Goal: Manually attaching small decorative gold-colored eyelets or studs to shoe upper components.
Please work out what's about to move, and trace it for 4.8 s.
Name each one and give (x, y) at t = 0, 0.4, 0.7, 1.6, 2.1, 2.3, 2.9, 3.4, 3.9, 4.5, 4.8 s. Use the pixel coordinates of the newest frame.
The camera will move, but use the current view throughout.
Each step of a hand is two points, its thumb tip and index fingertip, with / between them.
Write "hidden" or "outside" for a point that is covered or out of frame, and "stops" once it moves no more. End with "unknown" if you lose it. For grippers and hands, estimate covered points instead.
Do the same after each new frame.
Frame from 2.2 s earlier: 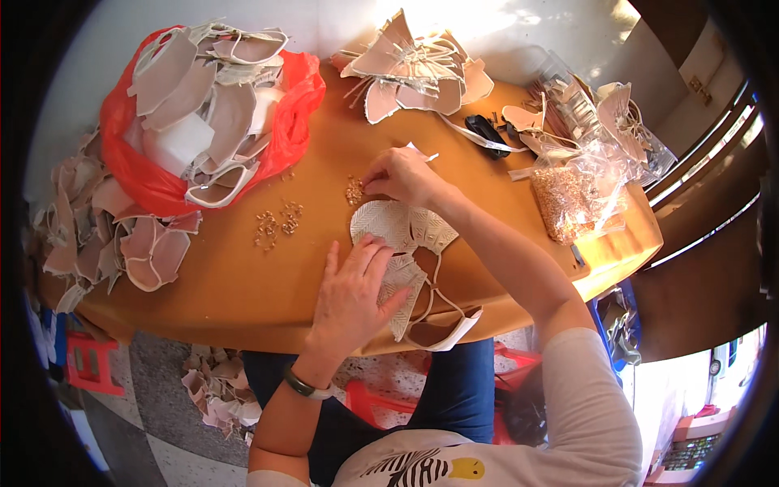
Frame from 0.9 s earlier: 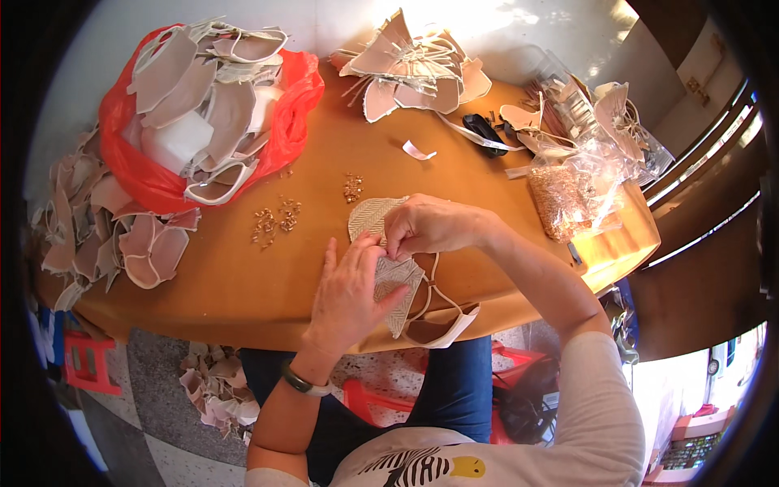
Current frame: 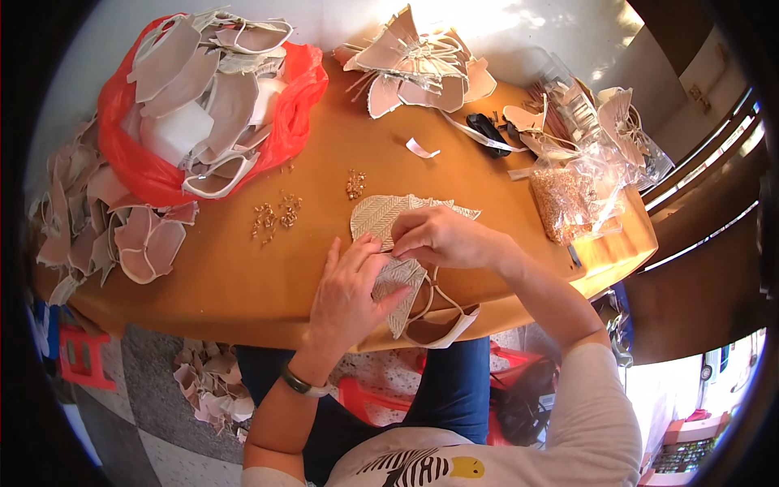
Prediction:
left hand: (404, 290)/(387, 261) (403, 293)/(391, 265) (404, 292)/(394, 263) (395, 282)/(394, 262) (394, 282)/(396, 260) (394, 283)/(396, 268) (393, 284)/(396, 277) (395, 283)/(396, 275) (391, 282)/(394, 273) stops
right hand: (408, 263)/(402, 259) (403, 261)/(397, 256) (402, 256)/(397, 251) (370, 174)/(367, 170) (413, 261)/(409, 257) (415, 268)/(412, 264) (408, 266)/(412, 254) (378, 183)/(374, 177) (382, 211)/(379, 208) (413, 279)/(409, 274) (411, 277)/(405, 271)

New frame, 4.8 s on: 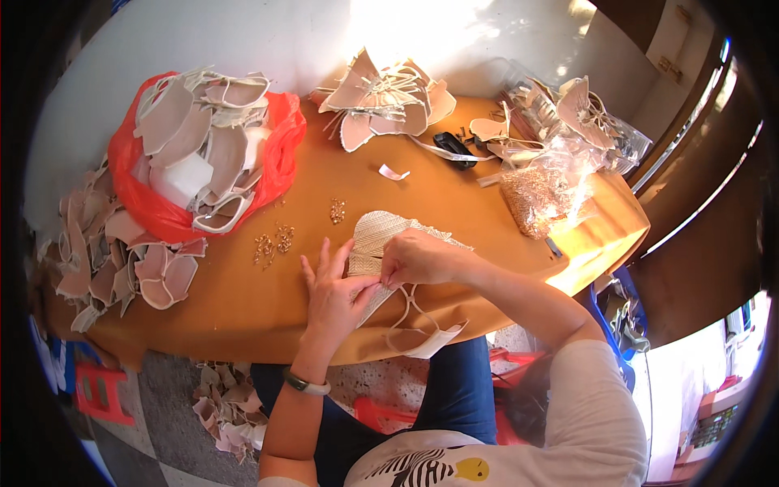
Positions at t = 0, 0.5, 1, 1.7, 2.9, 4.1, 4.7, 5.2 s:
cream woven shoe upper with heel strap: (387, 262) (394, 255) (433, 289) (193, 101) (193, 107) stops
cream woven shoe upper with heel strap: (503, 139) (503, 139) (503, 139) (503, 139) (432, 234) (353, 349) (295, 394) (304, 390)
large bundle of shoe uppers: (377, 103) (377, 103) (377, 103) (377, 103) (377, 103) (377, 103) (378, 98) (472, 48)
left hand: (375, 290)/(376, 280) (390, 299)/(380, 275) (425, 313)/(427, 301) (185, 124)/(182, 113) (274, 246)/(305, 213) (323, 385)/(273, 361) (285, 396)/(292, 389) (306, 388)/(308, 385)
right hand: (394, 285)/(388, 280) (392, 286)/(391, 275) (515, 159)/(517, 149) (522, 105)/(528, 93) (458, 169)/(449, 166) (358, 357)/(351, 347) (380, 98)/(365, 80) (485, 39)/(480, 40)

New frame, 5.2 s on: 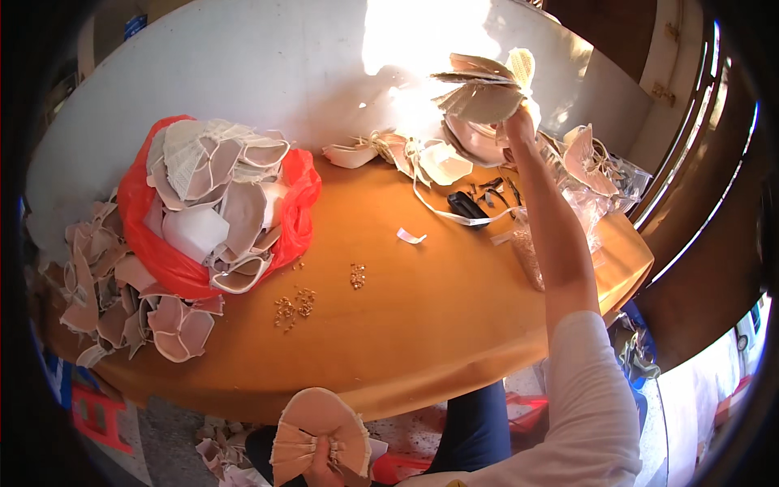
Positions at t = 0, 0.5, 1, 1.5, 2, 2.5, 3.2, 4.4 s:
cream woven shoe upper with heel strap: (321, 441) (326, 439) (337, 439) (339, 446) (324, 439) (330, 435) (313, 423) (325, 426)
large bundle of shoe uppers: (487, 103) (472, 166) (488, 183) stops
small bundle of cream shoe uppers: (383, 152) (383, 152) (381, 151) (399, 182) (395, 188) stops
left hand: (324, 440)/(326, 437) (332, 448)/(335, 439) (342, 458)/(346, 452) (349, 456)/(337, 440) (345, 458)/(322, 434) (358, 452)/(335, 427) (334, 428)/(332, 419) (335, 429)/(329, 417)
right hand: (500, 94)/(494, 95) (486, 201)/(487, 167) (365, 159)/(373, 134) (410, 190)/(398, 177) (314, 334)/(306, 305) (340, 310)/(333, 306) (354, 436)/(347, 433) (360, 419)/(366, 414)

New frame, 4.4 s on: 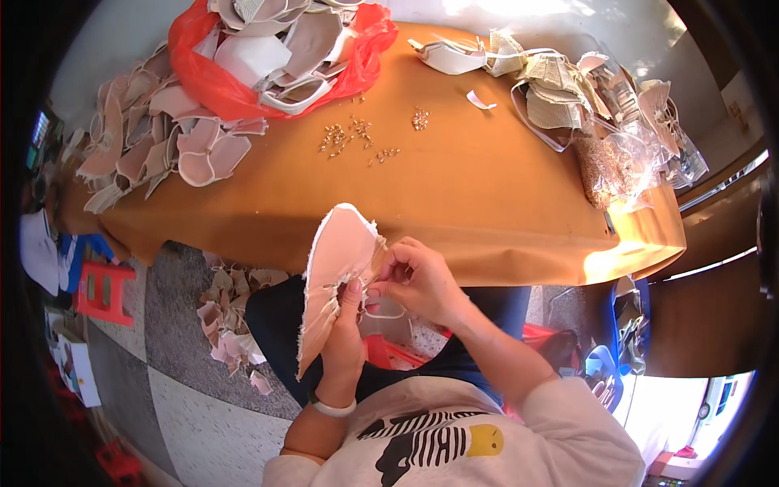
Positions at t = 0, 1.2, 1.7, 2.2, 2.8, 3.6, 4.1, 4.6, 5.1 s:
cream woven shoe upper with heel strap: (341, 278) (338, 255) (335, 258) (335, 243) (344, 245) (342, 244) (351, 233) (355, 231) (358, 232)
left hand: (352, 281)/(348, 267) (346, 255)/(351, 247) (339, 259)/(336, 245) (351, 260)/(339, 246) (371, 264)/(358, 238) (339, 254)/(338, 237) (353, 240)/(349, 229) (364, 242)/(359, 233) (360, 241)/(359, 239)
right hand: (382, 276)/(390, 270) (366, 262)/(366, 254) (365, 247)/(366, 240) (386, 158)/(391, 155) (374, 251)/(370, 246) (389, 190)/(398, 172) (407, 155)/(406, 154) (377, 238)/(378, 228) (399, 159)/(395, 158)

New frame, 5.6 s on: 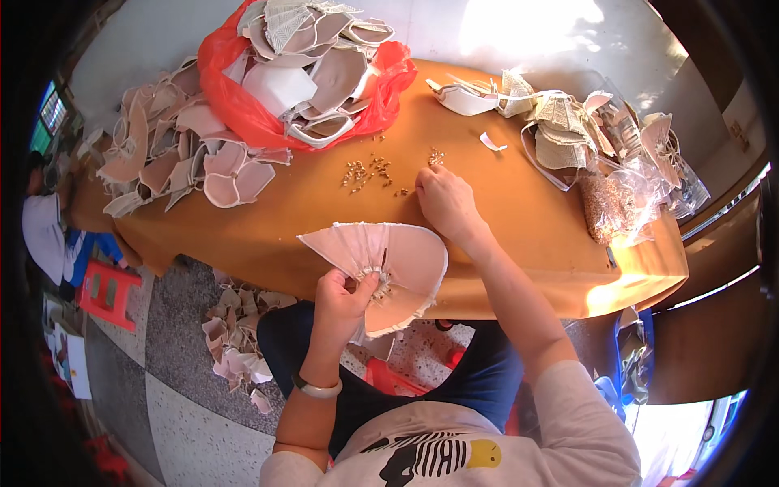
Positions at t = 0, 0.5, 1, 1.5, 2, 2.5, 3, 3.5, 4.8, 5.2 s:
cream woven shoe upper with heel strap: (383, 270) (381, 267) (378, 266) (386, 265) (384, 262) (386, 263) (384, 261) (395, 271) (406, 249) (404, 254)
left hand: (375, 274)/(376, 272) (382, 273)/(385, 264) (382, 276)/(382, 268) (378, 269)/(380, 264) (381, 263)/(380, 253) (383, 267)/(380, 257) (378, 262)/(380, 259) (385, 265)/(386, 263) (402, 247)/(399, 249) (396, 250)/(397, 244)
right hand: (424, 189)/(425, 187) (391, 271)/(395, 261) (389, 263)/(395, 255) (412, 188)/(411, 186) (388, 264)/(389, 255) (389, 258)/(395, 251) (389, 262)/(390, 254) (396, 278)/(386, 263) (415, 246)/(398, 245) (411, 247)/(396, 242)

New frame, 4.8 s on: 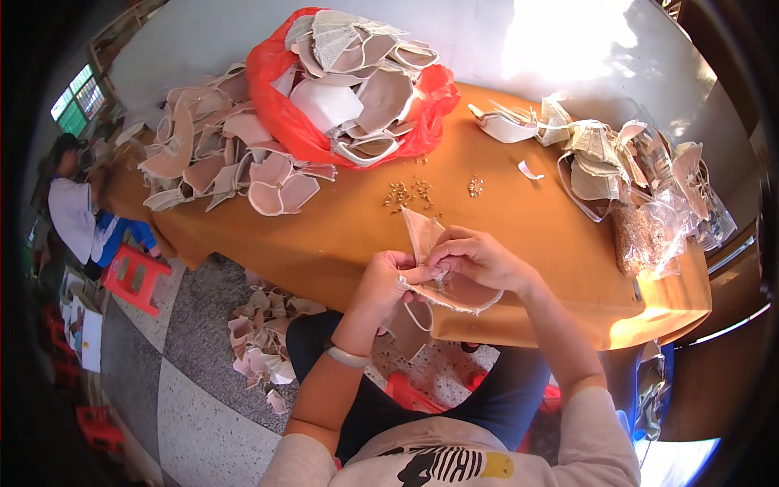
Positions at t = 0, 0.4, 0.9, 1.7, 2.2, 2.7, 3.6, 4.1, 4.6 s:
cream woven shoe upper with heel strap: (441, 270) (439, 275) (438, 281) (436, 291) (435, 288) (435, 288) (485, 316) (494, 258) (506, 246)
left hand: (437, 269)/(434, 270) (431, 271)/(433, 265) (433, 278)/(432, 271) (428, 293)/(428, 285) (422, 287)/(420, 276) (430, 285)/(421, 275) (468, 348)/(465, 293) (449, 282)/(425, 223) (471, 245)/(480, 201)
right hand: (449, 268)/(434, 266) (446, 269)/(432, 263) (446, 276)/(440, 269) (437, 279)/(439, 269) (447, 213)/(444, 208) (427, 280)/(424, 276) (466, 334)/(469, 312) (538, 266)/(524, 273) (539, 246)/(561, 228)

